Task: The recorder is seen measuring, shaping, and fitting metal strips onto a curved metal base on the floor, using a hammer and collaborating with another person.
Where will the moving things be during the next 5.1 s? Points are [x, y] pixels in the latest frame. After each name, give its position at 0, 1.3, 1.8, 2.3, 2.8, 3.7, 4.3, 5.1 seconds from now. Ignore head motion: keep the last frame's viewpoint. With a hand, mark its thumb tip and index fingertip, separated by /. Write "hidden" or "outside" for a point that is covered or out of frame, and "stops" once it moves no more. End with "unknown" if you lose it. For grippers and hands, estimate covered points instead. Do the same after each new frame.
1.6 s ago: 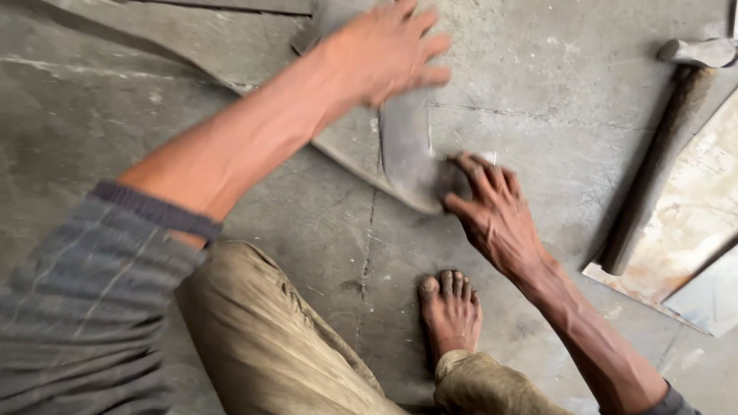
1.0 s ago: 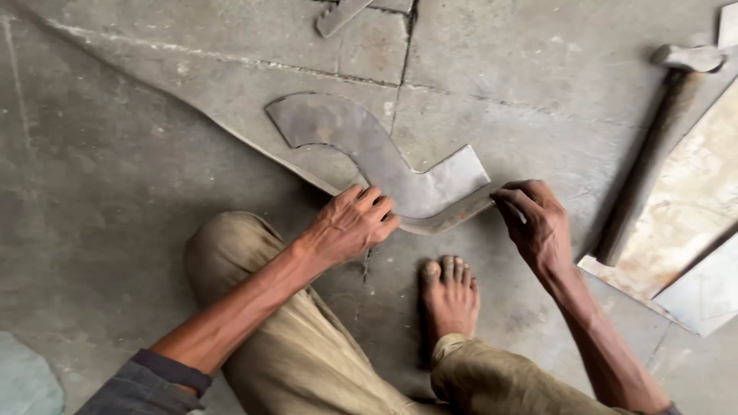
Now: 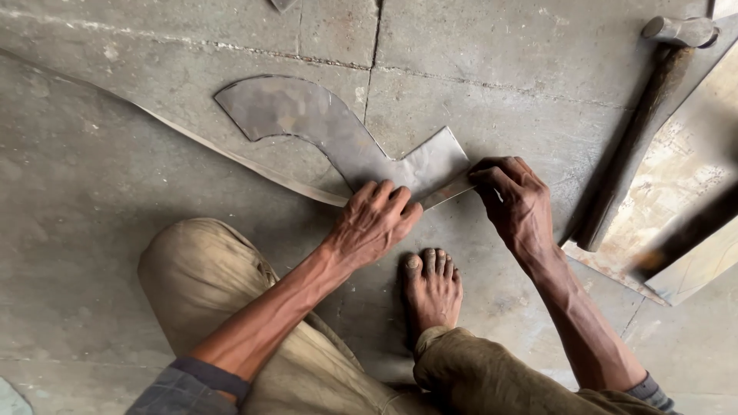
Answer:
long thin metal strip: [219, 150] [217, 161] [218, 164] [210, 164] [211, 163] [197, 157] [203, 151] [207, 147]
left hand: [402, 212]/[402, 206] [409, 195]/[407, 190] [411, 193]/[407, 196] [409, 197]/[406, 198] [408, 196]/[406, 195] [341, 210]/[348, 200] [348, 200]/[354, 188] [344, 197]/[350, 187]
right hand: [476, 185]/[473, 176] [480, 153]/[478, 141] [475, 169]/[475, 144] [480, 170]/[452, 160] [467, 173]/[450, 166] [472, 176]/[448, 171] [470, 179]/[447, 173] [463, 189]/[436, 176]

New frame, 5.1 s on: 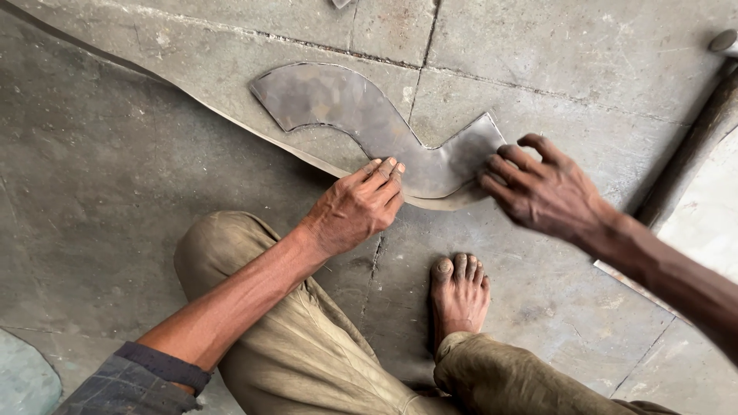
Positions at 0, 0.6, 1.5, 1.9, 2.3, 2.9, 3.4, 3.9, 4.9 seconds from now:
long thin metal strip: [254, 134] [250, 128] [241, 113] [240, 110] [235, 100] [221, 116] [195, 182] [201, 176] [212, 160]
left hand: [386, 193]/[393, 183] [388, 191]/[395, 179] [364, 169]/[365, 155] [359, 166]/[356, 166] [373, 179]/[370, 165] [363, 167]/[358, 167] [358, 185]/[332, 177] [375, 189]/[347, 180] [326, 141]/[316, 139]
right hand: [506, 192]/[479, 177] [412, 203]/[415, 195] stops

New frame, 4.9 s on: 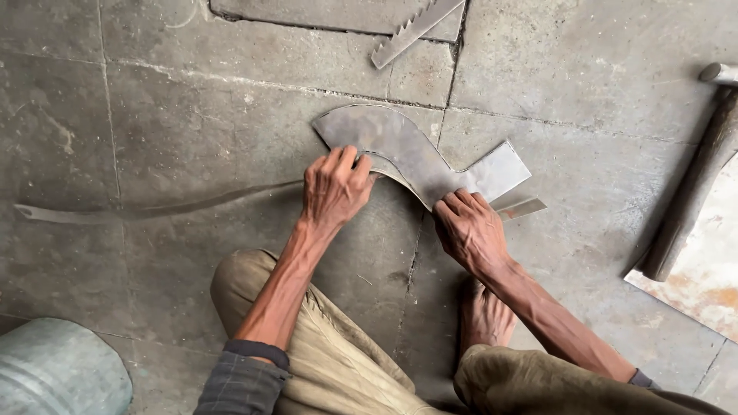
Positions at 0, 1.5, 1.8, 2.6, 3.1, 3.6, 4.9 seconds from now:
long thin metal strip: [277, 187] [280, 121] [282, 113] [312, 141] [314, 144] [315, 143] [309, 150]
left hand: [365, 171]/[358, 169] [371, 154]/[372, 138] [377, 153]/[388, 131] [419, 193]/[428, 184] [422, 193]/[426, 184] [450, 209]/[484, 206] [452, 217]/[474, 218]
right hand: [439, 217]/[444, 215] [441, 217]/[443, 211] [444, 218]/[444, 210] [540, 186]/[534, 179] [543, 173]/[543, 173] [544, 172]/[546, 169] [548, 182]/[539, 173]

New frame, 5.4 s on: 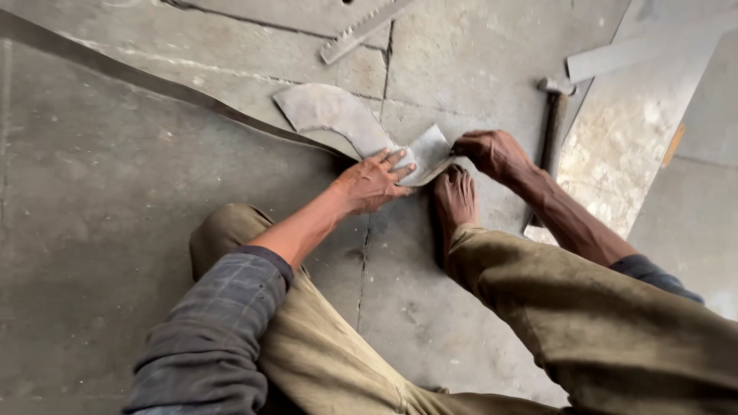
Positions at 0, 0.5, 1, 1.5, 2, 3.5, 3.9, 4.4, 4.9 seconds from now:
long thin metal strip: [242, 120] [244, 125] [243, 117] [237, 109] [243, 103] [252, 94] [258, 98] [247, 103] [249, 104]
left hand: [392, 193]/[411, 189] [399, 189]/[410, 189] [353, 152]/[369, 140] [331, 139]/[344, 129] [337, 138]/[341, 133] [336, 133]/[340, 132] [337, 130]/[342, 128] [335, 143]/[347, 135] [391, 179]/[398, 175]
right hand: [461, 151]/[453, 149] [445, 183]/[431, 163] [447, 189]/[428, 170] [443, 192]/[424, 176] [435, 192]/[427, 180] [384, 179]/[386, 154] [379, 177]/[372, 155] [444, 137]/[449, 131] [441, 183]/[421, 173]

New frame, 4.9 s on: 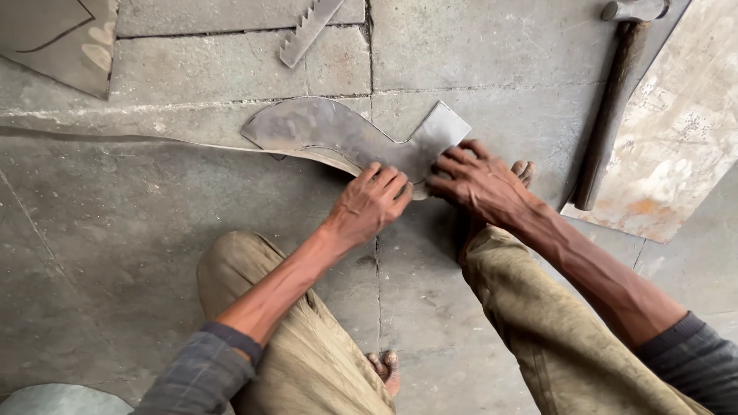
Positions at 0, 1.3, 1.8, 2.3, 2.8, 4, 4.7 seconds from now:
long thin metal strip: [219, 146] [235, 153] [235, 157] [231, 168] [232, 166] [232, 186] [233, 183]
left hand: [394, 192]/[403, 185] [429, 194]/[439, 184] [395, 193]/[401, 190] [399, 194]/[406, 189] [398, 192]/[408, 188] [417, 193]/[427, 186] [415, 192]/[426, 184]
right hand: [455, 188]/[430, 177] [489, 157]/[478, 149] [478, 146]/[473, 129] [481, 135]/[476, 128] [480, 146]/[475, 137] [486, 140]/[481, 132] [481, 145]/[472, 133]

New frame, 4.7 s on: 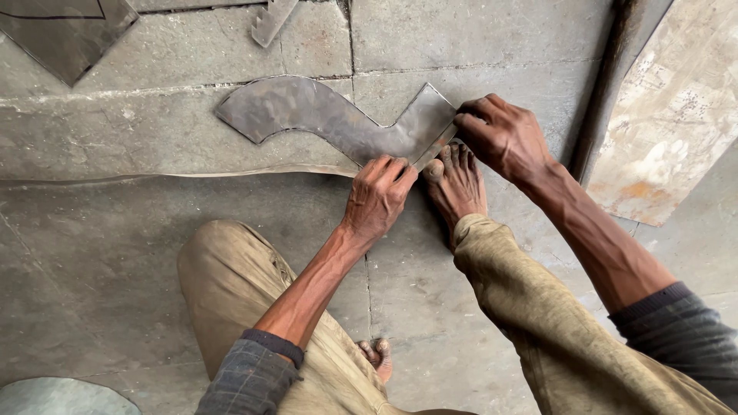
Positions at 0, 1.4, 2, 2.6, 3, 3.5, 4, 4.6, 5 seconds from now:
long thin metal strip: [208, 174] [200, 185] [199, 181] [197, 179] [190, 169] [178, 160] [178, 155] [209, 148] [211, 156]
left hand: [400, 179]/[411, 170] [403, 177]/[407, 173] [399, 175]/[402, 168] [311, 162]/[321, 156] [309, 164]/[304, 153] [302, 158]/[300, 152] [287, 146]/[272, 141] [228, 145]/[219, 146] [217, 155]/[208, 160]
right hand: [468, 128]/[458, 116] [462, 119]/[461, 108] [459, 109]/[457, 103] [461, 109]/[455, 103] [465, 111]/[454, 104] [371, 174]/[366, 141] [393, 165]/[391, 167] [374, 181]/[387, 173] [357, 179]/[366, 163]

